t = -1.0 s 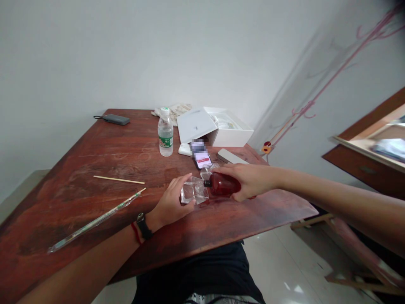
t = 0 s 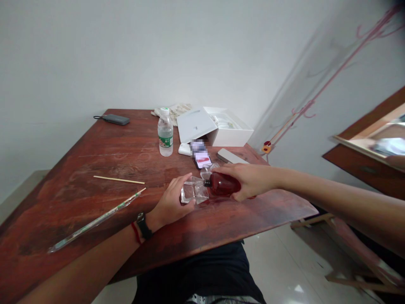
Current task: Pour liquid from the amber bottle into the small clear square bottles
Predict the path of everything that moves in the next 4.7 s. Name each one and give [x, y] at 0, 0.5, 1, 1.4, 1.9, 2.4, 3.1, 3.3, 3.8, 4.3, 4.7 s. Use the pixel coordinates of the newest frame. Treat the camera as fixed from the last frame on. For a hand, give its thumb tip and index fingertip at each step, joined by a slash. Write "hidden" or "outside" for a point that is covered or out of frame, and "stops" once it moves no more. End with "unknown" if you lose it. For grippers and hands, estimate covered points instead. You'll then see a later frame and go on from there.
amber bottle: [224, 184] [224, 184] [223, 186] [220, 189] [229, 174] [246, 163] [246, 159] [244, 163] [238, 166] [237, 167] [240, 163]
small clear square bottle: [194, 192] [194, 191] [193, 191] [190, 190] [179, 179] [174, 175] stops
small clear square bottle: [208, 173] [208, 173] [208, 173] [208, 173] [208, 173] [208, 173] [212, 176] [210, 177] [209, 189] [208, 192] [205, 187]
left hand: [191, 200]/[192, 176] [191, 200]/[192, 176] [191, 201]/[191, 176] [189, 201]/[190, 172] [175, 186]/[177, 165] [170, 181]/[169, 164] [217, 184]/[216, 164] [219, 181]/[217, 165] [211, 194]/[217, 174] [207, 199]/[211, 177] [207, 191]/[208, 173]
right hand: [233, 197]/[210, 177] [233, 197]/[208, 176] [231, 201]/[210, 179] [227, 204]/[208, 177] [232, 185]/[223, 157] [252, 166]/[240, 152] [247, 158]/[242, 149] [244, 161]/[240, 149] [234, 169]/[236, 151] [234, 170]/[239, 151] [237, 166]/[242, 151]

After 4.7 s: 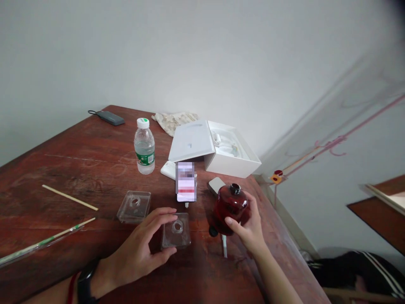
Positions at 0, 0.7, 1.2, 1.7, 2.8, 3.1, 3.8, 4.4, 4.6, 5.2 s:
amber bottle: [230, 211] [219, 219] [206, 226] [207, 220] [212, 213] [208, 215] [205, 228] [206, 226] stops
small clear square bottle: [176, 231] [176, 234] [173, 231] [173, 232] [172, 235] [173, 228] [170, 232] [171, 234] [171, 234] [169, 236]
left hand: [170, 246]/[178, 219] [169, 249]/[176, 224] [169, 248]/[174, 227] [166, 246]/[173, 225] [165, 247]/[172, 224] [168, 242]/[173, 218] [170, 249]/[173, 228] [174, 259]/[179, 227] [174, 262]/[176, 222] [175, 266]/[176, 228]
right hand: [224, 217]/[237, 194] [212, 233]/[224, 201] [203, 247]/[206, 206] [205, 243]/[204, 202] [212, 232]/[213, 195] [207, 236]/[208, 198] [206, 245]/[203, 209] [208, 237]/[204, 209] [210, 236]/[205, 210] [213, 233]/[205, 212]

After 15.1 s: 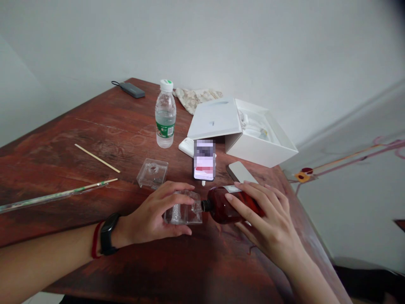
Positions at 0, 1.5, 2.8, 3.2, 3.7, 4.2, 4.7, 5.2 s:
left hand: [191, 236]/[195, 205] [192, 236]/[196, 206] [189, 231]/[190, 209] [188, 228]/[191, 208] [187, 226]/[189, 207] stops
right hand: [236, 211]/[227, 198] [236, 211]/[228, 197] [233, 215]/[226, 196] [233, 215]/[223, 196] [231, 216]/[222, 196] [229, 215]/[221, 193] stops

